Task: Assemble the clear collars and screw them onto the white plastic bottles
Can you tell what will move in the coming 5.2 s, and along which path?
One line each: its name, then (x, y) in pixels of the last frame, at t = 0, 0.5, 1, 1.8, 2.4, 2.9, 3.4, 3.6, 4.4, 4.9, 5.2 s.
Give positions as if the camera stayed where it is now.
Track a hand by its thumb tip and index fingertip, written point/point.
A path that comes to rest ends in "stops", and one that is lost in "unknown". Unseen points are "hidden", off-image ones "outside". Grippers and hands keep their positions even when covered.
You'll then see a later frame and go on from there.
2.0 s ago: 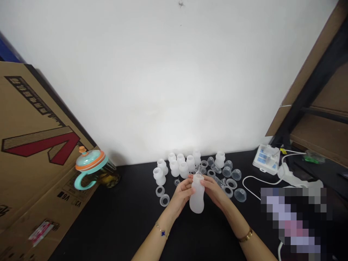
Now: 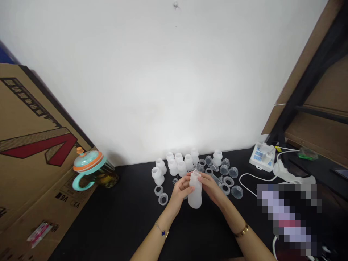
white plastic bottle with nipple top: (195, 190) (196, 190) (195, 190) (195, 189) (195, 188) (195, 187) (194, 187) (194, 186) (194, 185) (192, 185) (189, 184)
left hand: (195, 187)/(195, 179) (195, 187)/(197, 176) (196, 187)/(197, 178) (196, 187)/(196, 177) (196, 187)/(195, 177) (197, 187)/(195, 176) (198, 187)/(195, 177) (198, 187)/(194, 176) (198, 186)/(194, 176) (192, 182)/(190, 174) (188, 178)/(188, 175)
right hand: (197, 176)/(189, 174) (197, 178)/(189, 174) (197, 178)/(190, 174) (196, 178)/(190, 173) (195, 179)/(190, 174) (195, 179)/(190, 174) (193, 179)/(189, 173) (193, 179)/(190, 172) (193, 179)/(190, 172) (198, 172)/(194, 166) (193, 178)/(192, 175)

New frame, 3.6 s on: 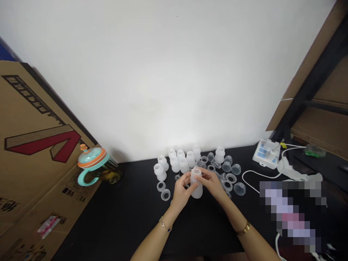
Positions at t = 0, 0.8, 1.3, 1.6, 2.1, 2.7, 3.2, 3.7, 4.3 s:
white plastic bottle with nipple top: (196, 183) (196, 182) (194, 182) (191, 180) (191, 180) stops
clear dome cap: hidden hidden hidden hidden hidden hidden (216, 175) (215, 174) (213, 166)
left hand: (200, 183)/(196, 173) (200, 182)/(196, 173) (194, 178)/(192, 170) (190, 175)/(190, 171) (191, 176)/(190, 170) (190, 175)/(188, 171) (190, 175)/(188, 170) (190, 174)/(188, 171) (187, 173)/(187, 169)
right hand: (195, 176)/(192, 169) (195, 176)/(192, 169) (200, 169)/(196, 163) (196, 175)/(194, 171) (194, 176)/(191, 172) (214, 169)/(215, 169) (211, 176)/(212, 169) (209, 173)/(211, 165) (217, 158)/(212, 161)

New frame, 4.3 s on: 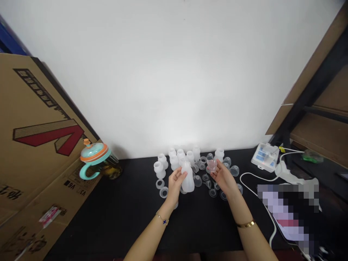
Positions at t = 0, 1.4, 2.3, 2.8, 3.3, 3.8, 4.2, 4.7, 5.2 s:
clear dome cap: (212, 166) (210, 168) (213, 163) (210, 164) (205, 166) (202, 167) stops
left hand: (186, 172)/(186, 168) (190, 175)/(186, 167) (196, 181)/(191, 171) stops
right hand: (216, 159)/(211, 161) (204, 169)/(207, 163) (211, 163)/(213, 157) (209, 164)/(211, 159) (205, 168)/(205, 159) (203, 170)/(202, 160) stops

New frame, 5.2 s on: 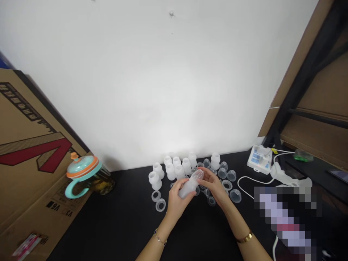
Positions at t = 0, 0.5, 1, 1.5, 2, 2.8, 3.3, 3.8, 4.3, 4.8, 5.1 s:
clear dome cap: (198, 175) (198, 175) (196, 177) (196, 177) (192, 174) stops
left hand: (194, 191)/(189, 180) (194, 191)/(190, 181) (193, 190)/(189, 179) (193, 190)/(189, 179) (187, 184)/(186, 176) (186, 183)/(185, 172) (190, 188)/(185, 170) (190, 188)/(187, 172) (190, 188)/(187, 173) stops
right hand: (198, 179)/(198, 168) (198, 179)/(197, 169) (196, 181)/(195, 169) (196, 181)/(194, 169) (192, 189)/(194, 164) (189, 194)/(193, 164) (190, 195)/(192, 165) stops

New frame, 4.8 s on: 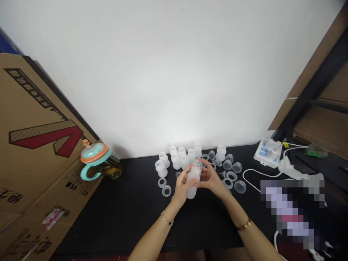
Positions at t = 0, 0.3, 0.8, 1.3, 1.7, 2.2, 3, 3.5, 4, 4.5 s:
white plastic bottle with nipple top: (192, 183) (193, 183) (193, 183) (192, 182) (195, 179) (195, 182) (191, 180) (192, 180) (190, 175) (142, 162)
clear dome cap: (197, 166) (197, 166) (197, 167) (195, 164) (195, 163) (199, 163) (191, 164) (194, 164) (190, 158) (138, 154)
left hand: (196, 177)/(192, 165) (197, 179)/(193, 165) (196, 179)/(193, 165) (192, 175)/(193, 168) (191, 171)/(192, 163) (190, 170)/(197, 169) (194, 174)/(189, 169) (198, 178)/(190, 170) (193, 175)/(187, 164) (144, 160)/(136, 159)
right hand: (195, 186)/(198, 160) (195, 185)/(198, 161) (196, 187)/(198, 161) (195, 181)/(199, 158) (196, 175)/(198, 161) (197, 174)/(192, 174) (196, 171)/(191, 170) (196, 172)/(190, 171) (199, 170)/(194, 165) (199, 169)/(195, 166)

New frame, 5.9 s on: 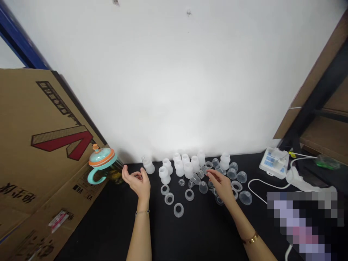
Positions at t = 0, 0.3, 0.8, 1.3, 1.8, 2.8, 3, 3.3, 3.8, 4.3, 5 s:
clear silicone nipple: (191, 184) (191, 184) (191, 184) (192, 184) (192, 186) (196, 183) (197, 182) (197, 181) (198, 184) (201, 180) (204, 177)
clear collar ring: (189, 194) (189, 194) (189, 194) (189, 194) (189, 194) (189, 194) (189, 194) (189, 194) (189, 194) (189, 194) (192, 185)
left hand: (143, 169)/(126, 165) (167, 172)/(160, 164) (188, 184)/(195, 182) (188, 184)/(193, 182) (191, 184)/(193, 184) (194, 183)/(195, 184) (194, 182)/(195, 183) (196, 182)/(193, 182) (197, 182)/(194, 182) (191, 205)/(193, 188) (197, 190)/(194, 181)
right hand: (208, 173)/(206, 172) (203, 178)/(202, 176) (203, 180)/(200, 178) (202, 184)/(199, 181) (201, 183)/(199, 181) (201, 182)/(198, 183) (201, 183)/(198, 183) (199, 181)/(197, 174) (201, 183)/(197, 177) (204, 177)/(204, 178) (207, 174)/(208, 175)

